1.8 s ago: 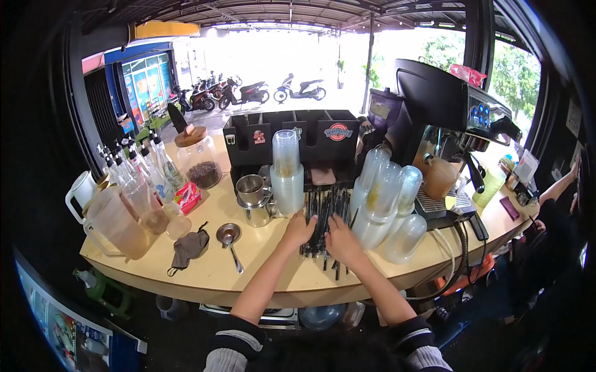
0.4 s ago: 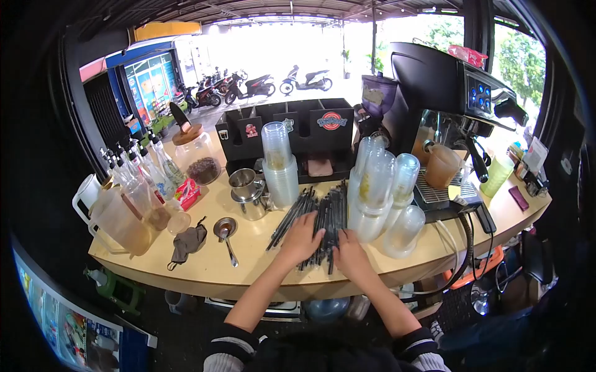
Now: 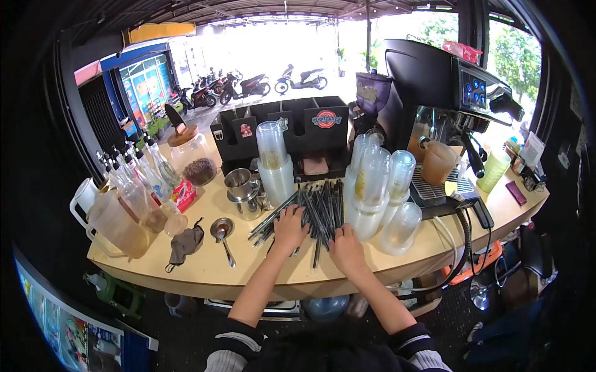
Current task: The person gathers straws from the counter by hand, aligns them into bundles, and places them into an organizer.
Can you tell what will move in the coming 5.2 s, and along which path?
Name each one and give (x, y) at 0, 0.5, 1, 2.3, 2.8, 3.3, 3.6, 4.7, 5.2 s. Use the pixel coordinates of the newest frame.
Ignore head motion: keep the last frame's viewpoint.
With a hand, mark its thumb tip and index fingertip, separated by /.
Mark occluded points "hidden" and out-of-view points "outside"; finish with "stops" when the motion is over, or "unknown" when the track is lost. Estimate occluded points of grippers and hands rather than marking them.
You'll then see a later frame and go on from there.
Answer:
bundle of wrapped black straws: (329, 209) (328, 199) (325, 205) (328, 178) (334, 207) (312, 209) (193, 230) (150, 230) (142, 229)
pile of wrapped black straws: (289, 219) (288, 221) (296, 219) (279, 214) (277, 222) (277, 222) (296, 219) (327, 217) (327, 217)
left hand: (306, 227)/(302, 209) (310, 228)/(311, 216) (303, 235)/(286, 208) (319, 227)/(316, 212) (335, 220)/(326, 192) (327, 205)/(325, 212) (204, 219)/(204, 228) (158, 221)/(157, 227) (150, 222)/(150, 227)
right hand: (333, 243)/(338, 234) (320, 223)/(330, 209) (322, 221)/(334, 199) (319, 197)/(328, 187) (325, 225)/(328, 215) (313, 244)/(320, 224) (255, 246)/(254, 231) (217, 253)/(226, 235) (207, 242)/(222, 216)

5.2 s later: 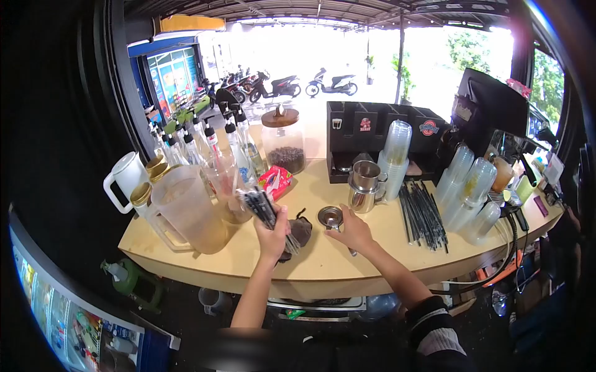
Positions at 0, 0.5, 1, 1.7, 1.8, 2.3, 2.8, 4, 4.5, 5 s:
bundle of wrapped black straws: (267, 217) (294, 204) (376, 192) (386, 190) (389, 193) stops
small steel ladle: (333, 222) (326, 210) (330, 212) stops
left hand: (283, 207)/(279, 214) (312, 200)/(308, 209) (391, 196)/(387, 194) (397, 206)/(399, 210) (401, 208)/(403, 213) (401, 219)/(403, 217) (404, 218)/(405, 218) (403, 212)/(401, 209) stops
right hand: (329, 233)/(345, 206) (327, 219)/(338, 193) (371, 237)/(370, 234) (415, 220)/(409, 217) (416, 202)/(411, 199) (411, 191)/(404, 189) (411, 183)/(408, 189) (417, 177)/(417, 178) (428, 169)/(421, 172) (427, 168)/(424, 180)

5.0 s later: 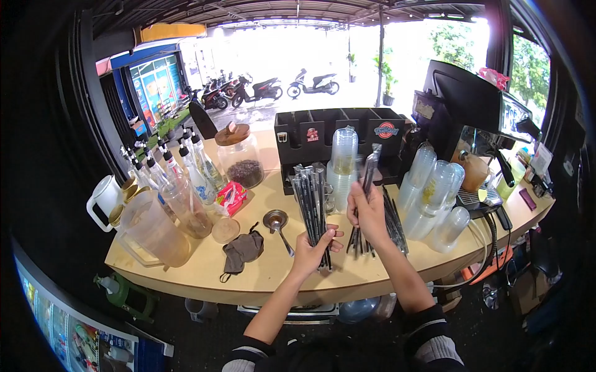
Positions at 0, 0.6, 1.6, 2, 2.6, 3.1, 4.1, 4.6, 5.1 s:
bundle of wrapped black straws: (317, 216) (325, 217) (341, 214) (356, 212) (362, 210) (359, 214) (363, 212) (358, 215) (369, 215)
left hand: (331, 230)/(335, 227) (331, 227)/(340, 227) (343, 227)/(353, 230) (345, 224)/(351, 219) (356, 226)/(357, 225) (358, 222)/(361, 217) (351, 223)/(357, 223) (343, 213)/(355, 214) (356, 216)/(362, 217)
right hand: (353, 186)/(352, 198) (344, 197)/(345, 204) (357, 193)/(357, 196) (351, 205)/(355, 203) (358, 201)/(363, 206) (356, 209)/(361, 211) (358, 204)/(358, 203) (368, 223)/(363, 206) (375, 218)/(376, 208)

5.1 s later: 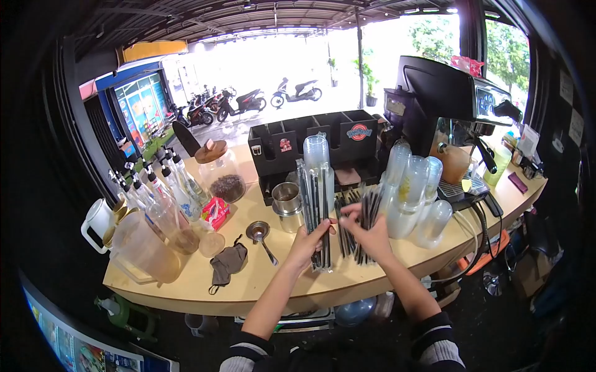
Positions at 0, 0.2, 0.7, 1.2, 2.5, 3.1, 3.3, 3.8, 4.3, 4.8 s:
bundle of wrapped black straws: (339, 219) (344, 219) (345, 218) (342, 216) (314, 248) (348, 208) (348, 208) (341, 207) (339, 212) (323, 211)
left hand: (326, 221)/(334, 221) (337, 233)/(341, 234) (309, 228)/(318, 227) (316, 228)/(321, 226) (306, 208)/(319, 207) (322, 229)/(333, 225) (303, 222)/(314, 224) (308, 224)/(322, 225) (319, 230)/(324, 226) (336, 237)/(326, 216)
right hand: (343, 221)/(345, 211) (336, 210)/(335, 208) (338, 198)/(335, 198) (323, 206)/(329, 205) (321, 249)/(310, 237) (335, 196)/(335, 201) (343, 189)/(339, 193) (322, 202)/(324, 203) (315, 205)/(318, 197) (304, 213)/(309, 213)

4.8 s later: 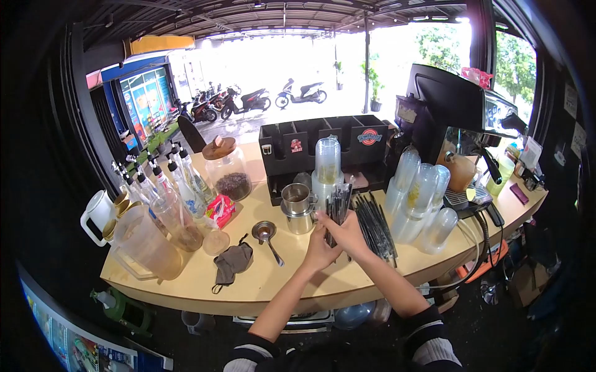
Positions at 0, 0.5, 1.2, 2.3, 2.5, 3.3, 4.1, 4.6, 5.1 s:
bundle of wrapped black straws: (336, 214) (339, 227) (368, 221) (359, 89) (358, 99) (354, 109) (356, 113) stops
bundle of wrapped black straws: hidden hidden hidden hidden hidden hidden (386, 233) (376, 225) (371, 228)
pile of wrapped black straws: (374, 227) (374, 227) (374, 227) (374, 227) (374, 227) (374, 227) (374, 227) (358, 232) (360, 231)
left hand: (346, 241)/(338, 219) (353, 241)/(345, 246) (381, 230)/(373, 221) (343, 123)/(331, 121) (343, 126)/(330, 121) (343, 117)/(331, 107) (367, 235)/(357, 215) (356, 246)/(351, 229) (362, 249)/(357, 235)
right hand: (318, 216)/(322, 215) (331, 204)/(326, 194) (361, 221)/(357, 206) (352, 78)/(358, 85) (350, 93)/(356, 99) (350, 120)/(366, 98) (390, 216)/(389, 196) (363, 236)/(369, 226) (366, 223)/(374, 208)

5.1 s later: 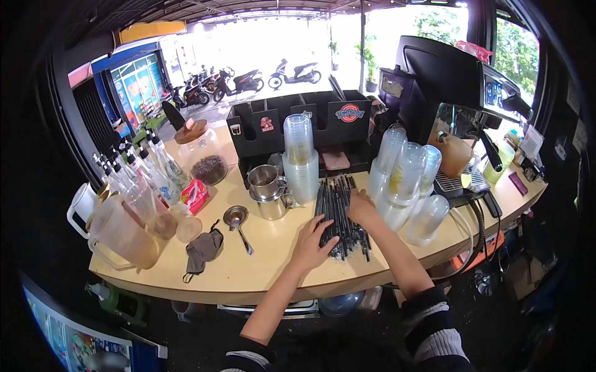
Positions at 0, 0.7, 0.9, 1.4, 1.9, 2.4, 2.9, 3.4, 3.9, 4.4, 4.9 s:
bundle of wrapped black straws: (350, 214) (357, 215) (358, 213) (355, 210) (337, 155) (267, 206) (265, 217) (249, 214) (257, 217) (305, 229) (316, 228)
pile of wrapped black straws: (335, 219) (335, 218) (335, 218) (336, 221) (339, 224) (324, 215) (324, 215) (324, 215) (336, 204) (355, 220) (355, 220)
left hand: (336, 239)/(331, 222) (335, 239)/(328, 221) (334, 239)/(327, 221) (332, 238)/(326, 223) (323, 228)/(315, 213) (277, 211)/(258, 181) (283, 211)/(279, 211) (276, 207)/(265, 191) (262, 192)/(263, 198) (311, 209)/(306, 198) (335, 235)/(340, 238)
right hand: (345, 208)/(355, 192) (352, 212)/(360, 188) (355, 211)/(362, 189) (352, 211)/(362, 192) (334, 176)/(338, 157) (257, 218)/(260, 211) (271, 237)/(275, 200) (244, 210)/(238, 186) (325, 229)/(327, 219) (312, 265)/(312, 260) (328, 257)/(324, 238)

